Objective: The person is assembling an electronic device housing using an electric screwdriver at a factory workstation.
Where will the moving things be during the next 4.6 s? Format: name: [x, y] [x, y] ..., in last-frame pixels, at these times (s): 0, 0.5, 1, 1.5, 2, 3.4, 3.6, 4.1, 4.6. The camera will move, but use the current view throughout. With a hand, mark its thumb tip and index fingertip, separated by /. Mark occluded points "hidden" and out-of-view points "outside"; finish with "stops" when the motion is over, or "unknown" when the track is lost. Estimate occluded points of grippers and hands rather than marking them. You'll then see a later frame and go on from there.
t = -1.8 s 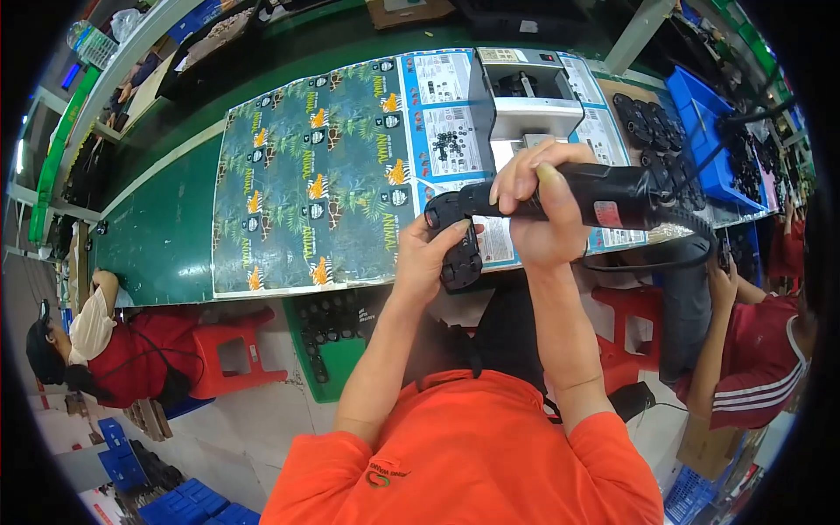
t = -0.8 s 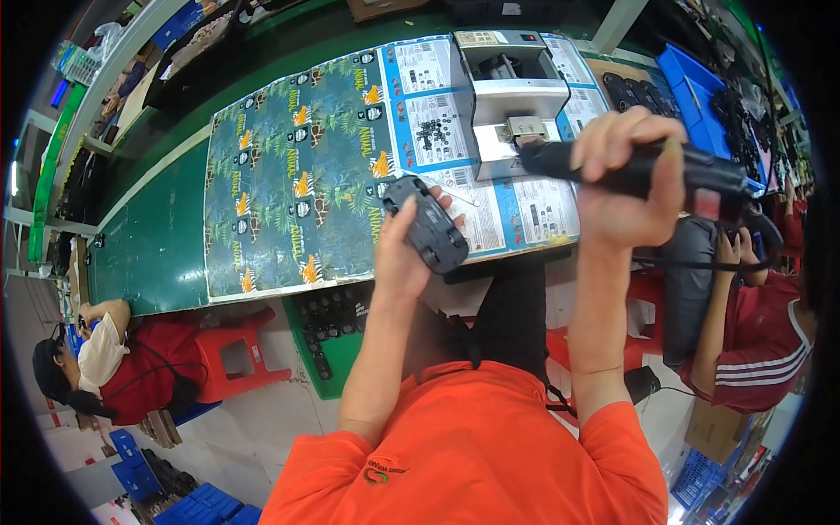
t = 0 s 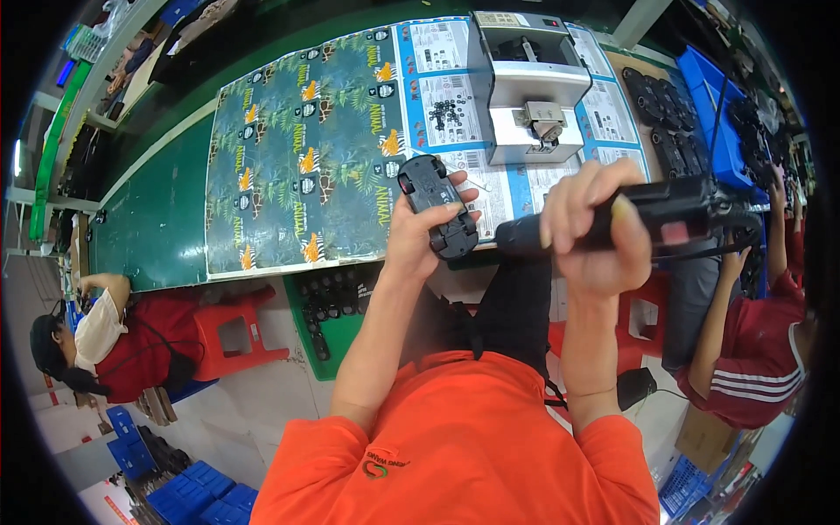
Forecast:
black electric screwdriver: [610, 220] [560, 250] [566, 250] [622, 248] [642, 243] [698, 161] [634, 107] [641, 148] [588, 171]
black toy car: [437, 207] [426, 208] [429, 207] [363, 193] [101, 220] stops
black toy car: hidden hidden hidden hidden hidden [440, 199] [452, 207] [462, 210] [464, 217]
left hand: [456, 209]/[445, 170] [453, 208]/[442, 173] [447, 198]/[442, 172] [391, 229]/[379, 154] [435, 235]/[440, 221] [443, 178]/[440, 161] [460, 194]/[455, 177] [477, 201]/[472, 177] [482, 210]/[477, 186]
right hand: [629, 206]/[599, 194] [492, 269]/[508, 246] [517, 262]/[521, 239] [646, 247]/[625, 222] [602, 258]/[607, 236] [676, 127]/[676, 117] [590, 80]/[597, 79] [628, 107]/[609, 107] [538, 149]/[550, 142]

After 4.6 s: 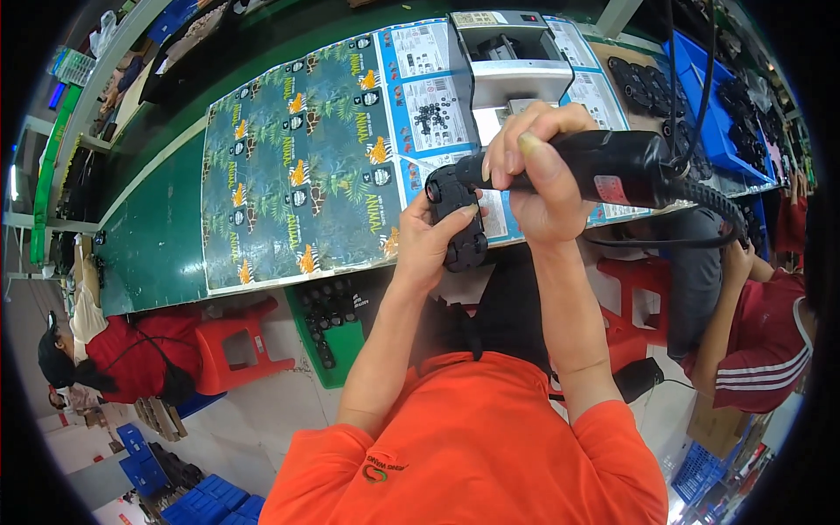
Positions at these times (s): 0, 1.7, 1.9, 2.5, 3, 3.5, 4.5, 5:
black electric screwdriver: [571, 168] [604, 218] [584, 230] [616, 207] [618, 101] [604, 208] [545, 253] [635, 179]
black toy car: [455, 219] [432, 219] [429, 218] [429, 207] [439, 206] [431, 214] [355, 229] [403, 205]
left hand: [473, 211]/[466, 187] [453, 210]/[440, 175] [453, 209]/[437, 174] [455, 207]/[445, 173] [455, 211]/[443, 174] [462, 207]/[448, 172] [461, 210]/[447, 178] [439, 192]/[440, 167]
right hand: [518, 150]/[531, 140] [619, 192]/[586, 180] [576, 229]/[550, 212] [671, 211]/[610, 174] [607, 64]/[595, 57] [636, 187]/[595, 175] [517, 279]/[525, 249] [667, 183]/[634, 156]

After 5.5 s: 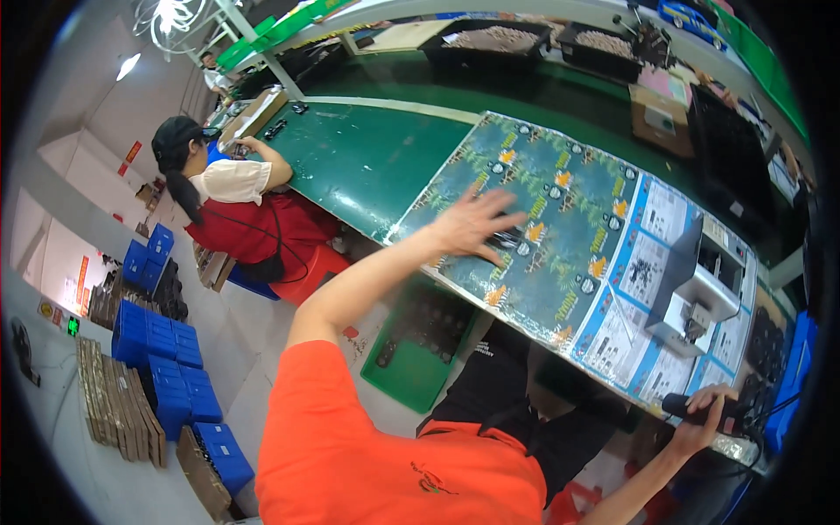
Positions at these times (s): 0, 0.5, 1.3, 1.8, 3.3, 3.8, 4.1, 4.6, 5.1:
black electric screwdriver: [701, 411] [701, 437] [690, 501] [740, 417] [680, 346] [687, 361] [695, 368] [754, 373] [735, 342]
black toy car: [505, 238] [305, 109] stops
black toy car: hidden hidden [737, 424] [644, 336] [615, 327] [591, 343] [605, 350] [654, 332] [653, 333]
left hand: [498, 265]/[524, 216] [636, 400]/[655, 389] [743, 415]/[752, 375] [619, 317]/[621, 305] [614, 341]/[620, 326] [622, 349]/[629, 333] [628, 355]/[636, 340] [620, 340]/[629, 313] [621, 339]/[629, 312]
right hand: [718, 398]/[715, 397] [672, 433]/[688, 423] [685, 505]/[693, 481] [760, 414]/[763, 405] [678, 335]/[678, 329] [696, 359]/[690, 352] [713, 377]/[708, 356] [772, 361]/[768, 344] [738, 313]/[733, 319]

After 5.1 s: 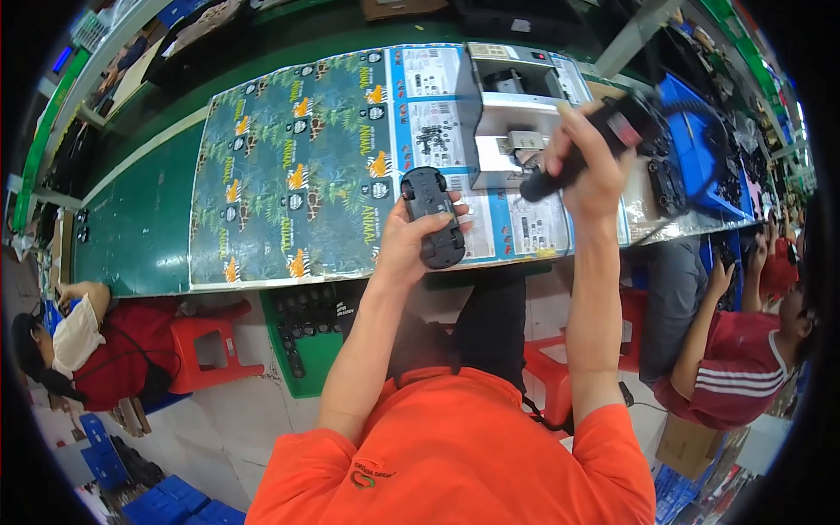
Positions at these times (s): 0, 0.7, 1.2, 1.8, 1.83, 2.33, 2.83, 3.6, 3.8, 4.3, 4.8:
black electric screwdriver: [588, 147] [542, 245] [542, 253] [605, 234] [605, 234] [623, 265] [641, 332] [706, 291] [678, 197] [594, 110] [562, 198]
black toy car: [433, 218] [415, 223] [416, 225] [263, 224] [249, 219] [116, 191] hidden hidden hidden hidden hidden
black toy car: hidden hidden hidden hidden hidden hidden hidden [564, 124] [384, 180] [424, 231] [442, 241]
left hand: [448, 218]/[440, 186] [450, 219]/[440, 187] [450, 210]/[444, 187] [332, 237]/[323, 168] [309, 236]/[294, 169] [475, 258]/[487, 236] [657, 174]/[637, 167] [545, 111]/[547, 76] [353, 154]/[376, 133] [428, 212]/[428, 196] [456, 226]/[453, 207]
right hand: [569, 114]/[567, 124] [518, 243]/[514, 235] [525, 262]/[516, 245] [608, 213]/[602, 211] [606, 212]/[601, 208] [607, 260]/[610, 248] [620, 375]/[624, 329] [691, 282]/[688, 263] [654, 160]/[661, 156] [549, 82]/[556, 111] [558, 178]/[543, 167]

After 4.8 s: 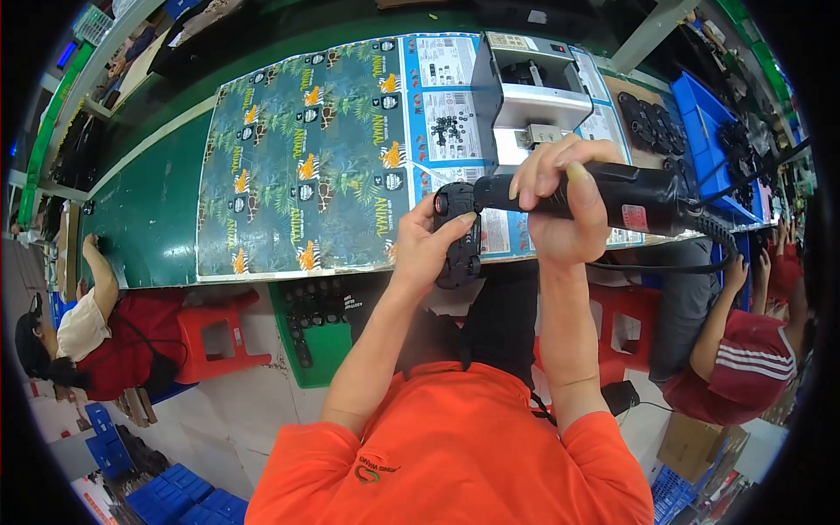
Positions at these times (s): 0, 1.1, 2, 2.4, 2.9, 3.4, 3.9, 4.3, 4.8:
black electric screwdriver: [584, 196] [633, 133] [607, 179] [582, 235] [624, 159] [607, 210] [551, 264] [541, 268] [585, 278]
black toy car: [457, 235] [433, 219] [440, 209] [420, 217] [431, 216] [414, 235] [410, 238] [402, 231] [402, 246]
left hand: [471, 219]/[469, 200] [434, 208]/[428, 182] [460, 212]/[453, 181] [456, 208]/[449, 178] [457, 211]/[450, 180] [461, 209]/[451, 177] [458, 208]/[450, 180] [458, 204]/[449, 178] [443, 206]/[441, 178]
right hand: [580, 174]/[564, 163] [625, 99]/[614, 89] [632, 149]/[602, 143] [617, 226]/[579, 209] [615, 117]/[623, 113] [639, 177]/[610, 176] [546, 257]/[534, 244] [516, 279]/[524, 256] [621, 291]/[598, 256]

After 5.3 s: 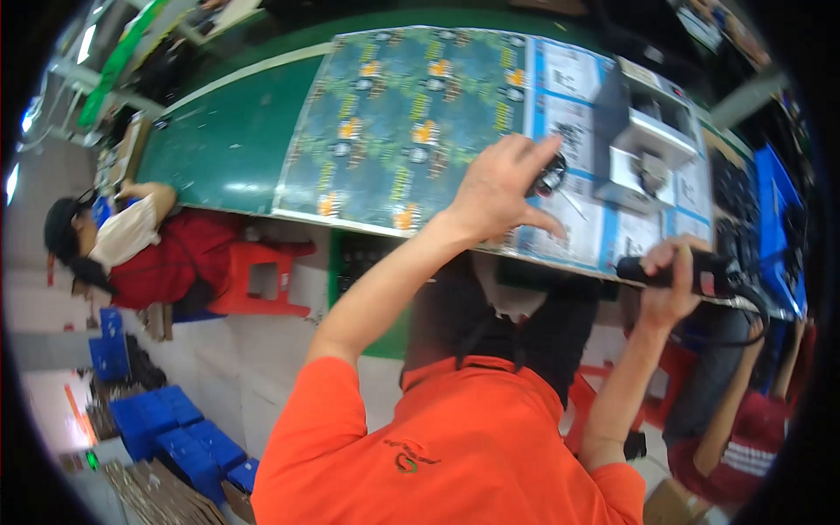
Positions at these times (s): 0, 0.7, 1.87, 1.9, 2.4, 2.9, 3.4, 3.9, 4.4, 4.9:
black electric screwdriver: [676, 273] [684, 297] [711, 350] [709, 345] [745, 222] [707, 169] [676, 211] [676, 213] [664, 214] [665, 225]
black toy car: [545, 172] [213, 132] hidden hidden hidden hidden hidden hidden hidden hidden
black toy car: hidden hidden [743, 162] [742, 160] [490, 197] [525, 208] [540, 222] [542, 225] stops
left hand: [559, 220]/[553, 144] [570, 240]/[585, 227] [739, 188]/[729, 156] [746, 195]/[736, 160] [488, 172]/[499, 171] [530, 186]/[536, 180] [558, 220]/[557, 192] [562, 219]/[560, 198] [560, 226]/[561, 204] [562, 231]/[562, 208]
right hand: [676, 251]/[681, 243] [669, 281]/[673, 274] [701, 335]/[709, 327] [704, 330]/[711, 324] [748, 192]/[749, 181] [684, 133]/[695, 145] [694, 190]/[671, 177] [666, 192]/[666, 177] [658, 204]/[646, 190] [661, 223]/[650, 206]

